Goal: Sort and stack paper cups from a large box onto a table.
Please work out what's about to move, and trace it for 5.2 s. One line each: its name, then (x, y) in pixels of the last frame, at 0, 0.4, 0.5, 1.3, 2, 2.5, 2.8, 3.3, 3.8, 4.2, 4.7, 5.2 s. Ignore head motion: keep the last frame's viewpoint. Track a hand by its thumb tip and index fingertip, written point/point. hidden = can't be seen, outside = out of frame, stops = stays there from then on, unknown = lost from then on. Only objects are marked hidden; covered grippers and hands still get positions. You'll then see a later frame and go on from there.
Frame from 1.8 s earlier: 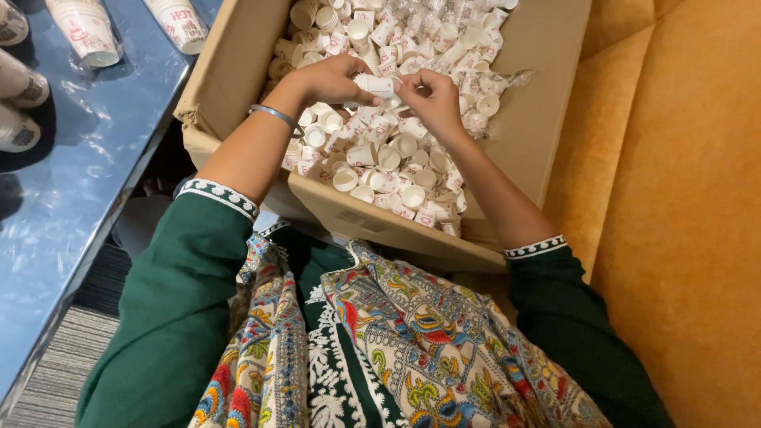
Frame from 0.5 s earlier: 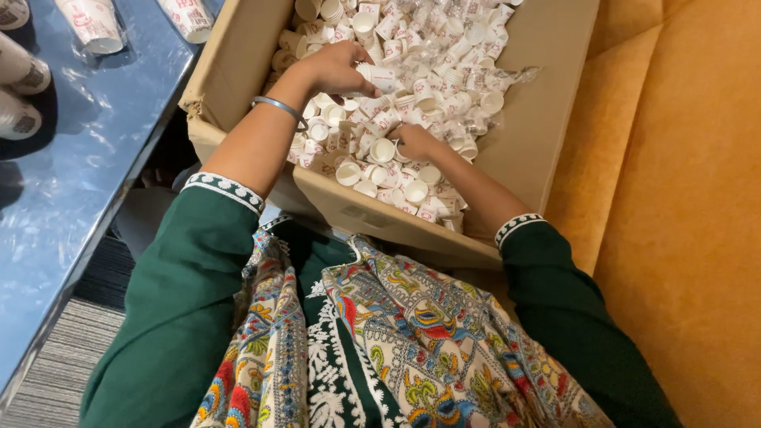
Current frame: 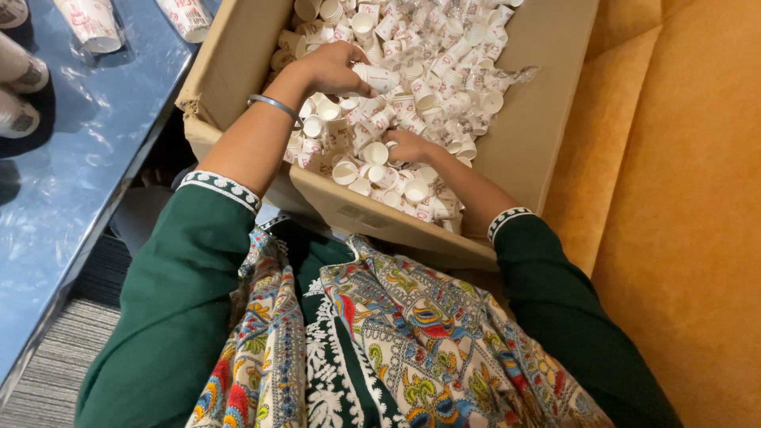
stack of white paper cups: (372, 76) (373, 77) (374, 75) (331, 4) (360, 17) (375, 49) (383, 69) (381, 53) (382, 57) (381, 59) stops
long stack of white paper cups: hidden (398, 145) (399, 142) (391, 85) (447, 39) (408, 56) hidden hidden hidden hidden hidden hidden
short stack of white paper cups: hidden hidden hidden hidden hidden hidden hidden (378, 132) (405, 102) (394, 123) hidden hidden
white paper cup with red print: hidden hidden hidden hidden hidden hidden hidden hidden hidden hidden (395, 93) (425, 78)
left hand: (372, 97)/(365, 64) (373, 97)/(367, 68) (374, 97)/(370, 71) (352, 5)/outside (371, 37)/(362, 12) (384, 69)/(382, 52) (385, 88)/(385, 61) (388, 71)/(385, 45) (385, 78)/(382, 53) (385, 79)/(383, 53) (384, 83)/(381, 56) (384, 85)/(385, 55)
right hand: (388, 159)/(382, 143) (385, 131)/(381, 130) (383, 130)/(383, 124) (433, 39)/(430, 24) (443, 45)/(450, 16) (409, 65)/(407, 37) (403, 70)/(393, 49) (388, 151)/(382, 122) (413, 105)/(415, 84) (405, 133)/(389, 111) (392, 108)/(393, 94) (422, 88)/(428, 65)

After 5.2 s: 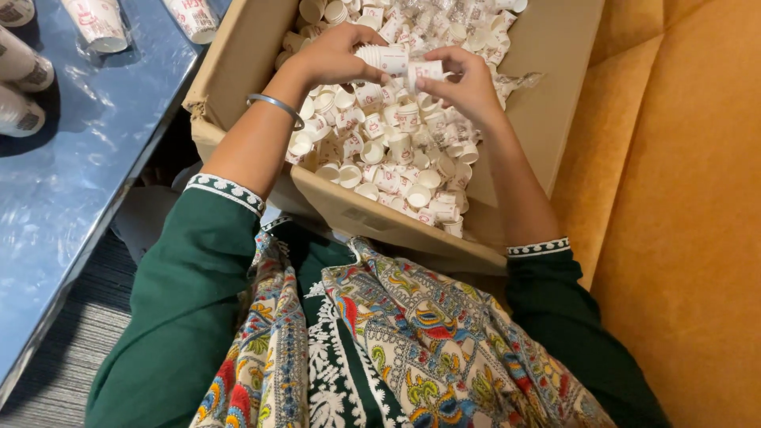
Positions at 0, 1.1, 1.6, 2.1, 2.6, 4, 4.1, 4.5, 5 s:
stack of white paper cups: (380, 59) (385, 75) (374, 60) (374, 62) (380, 78) (374, 72) (374, 72) (376, 80) (374, 68)
white paper cup with red print: (424, 75) (399, 76) hidden hidden hidden hidden hidden hidden hidden
white paper cup with red print: hidden hidden hidden hidden hidden (393, 119) (393, 118) (387, 104) (404, 67)
left hand: (383, 81)/(385, 52) (395, 92)/(394, 54) (389, 74)/(370, 51) (387, 77)/(370, 53) (389, 94)/(385, 77) (383, 87)/(371, 57) (383, 87)/(371, 57) (385, 94)/(377, 71) (381, 80)/(363, 52)
right hand: (421, 85)/(428, 62) (402, 88)/(400, 61) (407, 146)/(403, 147) (386, 118)/(400, 112) (398, 94)/(413, 65) (393, 112)/(391, 105) (395, 110)/(397, 100) (402, 98)/(410, 95) (404, 77)/(408, 79)

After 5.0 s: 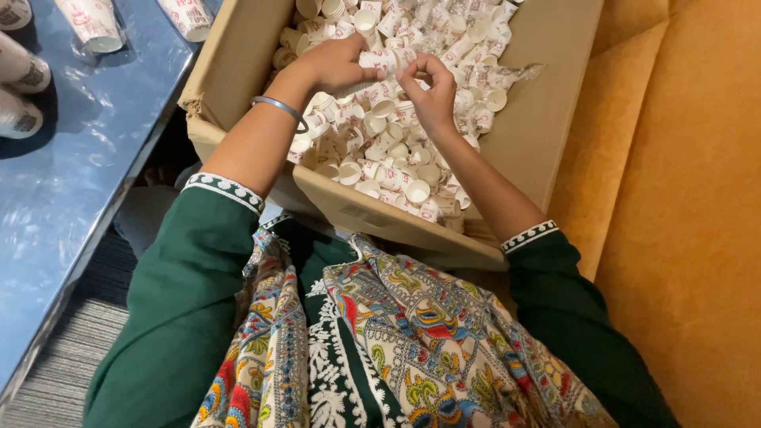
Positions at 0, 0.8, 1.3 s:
stack of white paper cups: (372, 64) (365, 85) (360, 83)
white paper cup with red print: hidden (385, 109) (389, 79)
left hand: (379, 76)/(361, 48) (371, 94)/(363, 72) (381, 86)/(374, 66)
right hand: (403, 72)/(407, 74) (373, 121)/(382, 108) (382, 95)/(410, 36)

